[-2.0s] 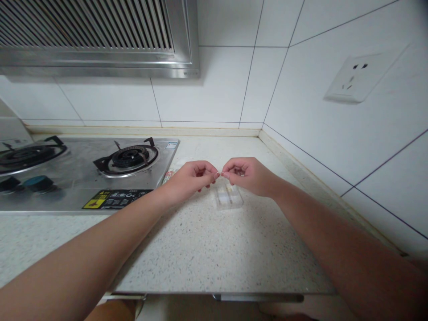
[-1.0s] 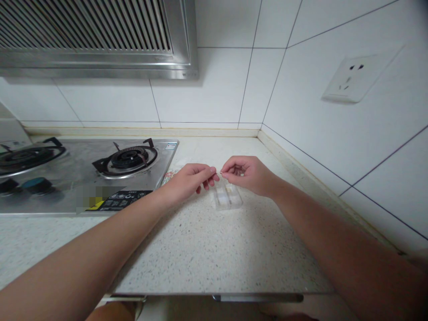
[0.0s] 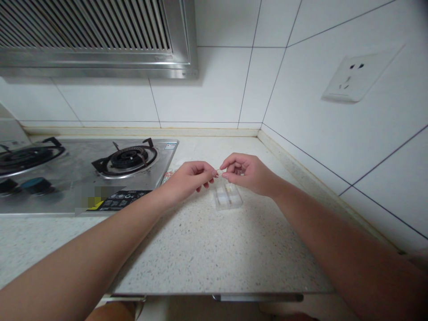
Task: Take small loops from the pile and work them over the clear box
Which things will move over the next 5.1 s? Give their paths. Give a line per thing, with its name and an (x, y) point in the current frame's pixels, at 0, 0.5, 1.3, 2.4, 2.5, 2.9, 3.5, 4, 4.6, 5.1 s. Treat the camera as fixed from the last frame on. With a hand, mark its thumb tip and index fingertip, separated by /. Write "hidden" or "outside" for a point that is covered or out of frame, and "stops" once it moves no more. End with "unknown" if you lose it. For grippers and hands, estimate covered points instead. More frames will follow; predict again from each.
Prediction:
small pale beaded loop: (220, 172) (224, 171) (225, 179) hidden hidden hidden hidden hidden hidden hidden
small pink and white beaded loop: hidden hidden hidden hidden hidden hidden (179, 167) (205, 171) (217, 172) (218, 173)
left hand: (217, 173)/(214, 180) (213, 188)/(214, 192) (211, 185)/(213, 186) (171, 166)/(170, 166) (172, 169)/(171, 168) (177, 175)/(177, 175) (176, 167)/(175, 167) (204, 171)/(202, 173) (216, 171)/(214, 174) (217, 175)/(218, 176)
right hand: (223, 176)/(222, 171) (225, 170)/(223, 172) (227, 177)/(225, 179) (228, 178)/(231, 181) (229, 175)/(232, 178) (229, 176)/(232, 178) (229, 178)/(231, 180) (227, 179)/(231, 182) (223, 175)/(224, 178) (222, 177)/(223, 177)

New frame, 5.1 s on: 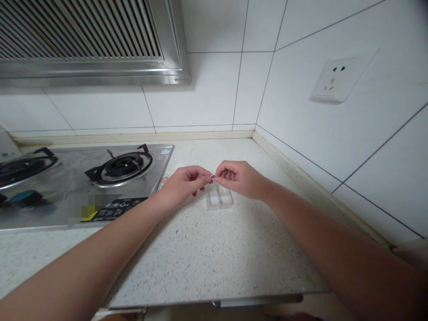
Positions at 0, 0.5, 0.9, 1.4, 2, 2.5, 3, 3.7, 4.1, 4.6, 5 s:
small pink and white beaded loop: (213, 177) (213, 175) (214, 176) (217, 176) (222, 170) (225, 171) (227, 171) (229, 169) (222, 169) (217, 173) (215, 174)
left hand: (212, 179)/(213, 180) (213, 178)/(210, 180) (213, 178)/(211, 180) (215, 182)/(213, 182) (213, 184)/(213, 186) (213, 184)/(212, 187) (213, 185)/(213, 188) (213, 186)/(213, 189) (213, 182)/(214, 182) (213, 179)/(215, 178) (211, 179)/(214, 177)
right hand: (217, 180)/(218, 181) (216, 177)/(218, 176) (216, 178)/(219, 177) (218, 176)/(218, 176) (219, 172)/(220, 173) (223, 173)/(221, 175) (227, 175)/(224, 175) (227, 172)/(226, 174) (221, 171)/(222, 173) (218, 174)/(220, 176) (217, 175)/(219, 178)

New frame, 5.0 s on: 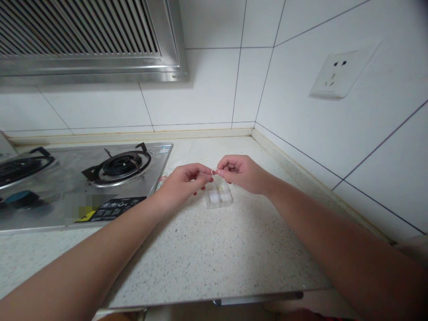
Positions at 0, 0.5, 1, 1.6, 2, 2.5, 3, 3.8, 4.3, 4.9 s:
small pink and white beaded loop: (215, 172) (214, 174) (213, 174) (215, 176) (214, 176) (214, 176) (213, 176) (212, 188) (212, 191) hidden
left hand: (211, 177)/(214, 175) (211, 178)/(214, 177) (211, 178)/(213, 178) (214, 176)/(211, 178) (214, 177)/(209, 178) (213, 177)/(210, 180) (212, 177)/(210, 179) (207, 176)/(205, 181) (200, 174)/(200, 178) (169, 174)/(169, 172)
right hand: (217, 173)/(218, 176) (217, 175)/(220, 175) (216, 176)/(220, 175) (216, 178)/(220, 176) (216, 179)/(219, 179) (217, 179)/(217, 179) (216, 178)/(216, 180) (215, 187)/(215, 188) (220, 182)/(219, 183) (225, 179)/(224, 180)

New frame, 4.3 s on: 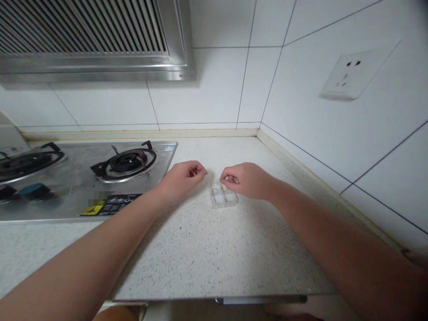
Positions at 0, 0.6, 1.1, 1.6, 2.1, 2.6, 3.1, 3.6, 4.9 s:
small white beaded loop: hidden hidden hidden hidden (179, 180) (186, 175) (208, 176) (218, 179) (218, 178)
left hand: (205, 173)/(205, 177) (174, 172)/(174, 170) (175, 180)/(177, 179) (175, 181)/(178, 182) (175, 181)/(177, 183) (183, 175)/(183, 175) (207, 174)/(206, 176) (215, 179)/(215, 180) (217, 180)/(215, 181)

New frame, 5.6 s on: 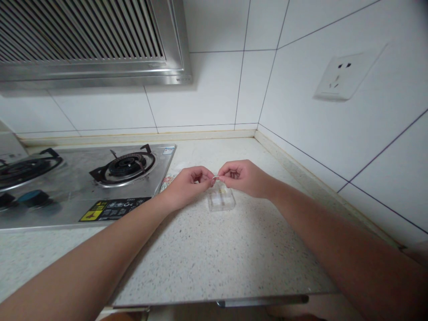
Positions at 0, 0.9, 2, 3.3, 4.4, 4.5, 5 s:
right hand: (220, 180)/(219, 181) (220, 178)/(220, 177) stops

